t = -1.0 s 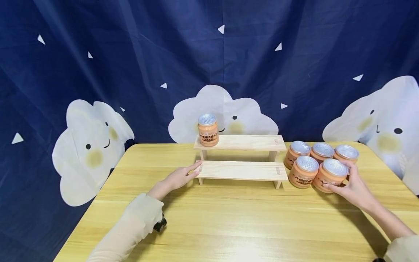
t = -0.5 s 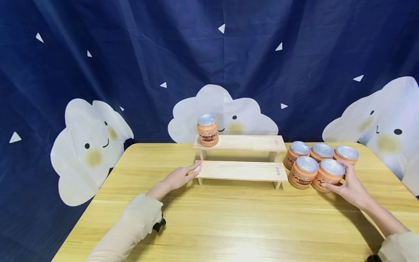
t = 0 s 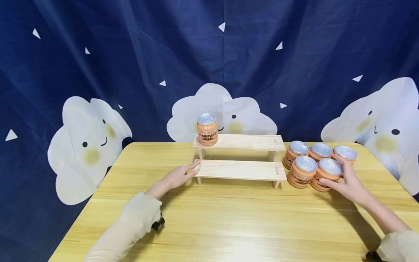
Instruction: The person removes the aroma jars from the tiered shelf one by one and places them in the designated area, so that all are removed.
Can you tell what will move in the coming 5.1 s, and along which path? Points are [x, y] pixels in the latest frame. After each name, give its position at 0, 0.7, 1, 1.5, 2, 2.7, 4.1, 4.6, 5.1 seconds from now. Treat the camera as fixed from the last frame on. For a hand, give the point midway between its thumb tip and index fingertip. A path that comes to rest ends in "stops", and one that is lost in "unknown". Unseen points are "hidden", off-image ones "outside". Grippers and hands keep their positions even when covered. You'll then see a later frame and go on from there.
orange aroma jar with silver lid: [208, 130] [208, 130] [208, 130] [208, 130] [208, 130] [207, 129] [240, 133] [281, 135] [325, 138]
right hand: [329, 168] [293, 140] [268, 136] [244, 129] [232, 123] [214, 124] [239, 128] [283, 129] [329, 131]

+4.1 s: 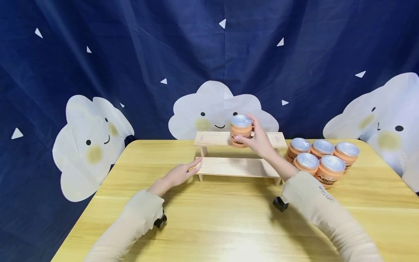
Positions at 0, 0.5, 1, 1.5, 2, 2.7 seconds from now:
orange aroma jar with silver lid: [241, 131] [282, 132] [326, 136] [376, 147] [368, 165] [355, 175]
right hand: [240, 126] [284, 126] [331, 129] [385, 142] [372, 159] [361, 168]

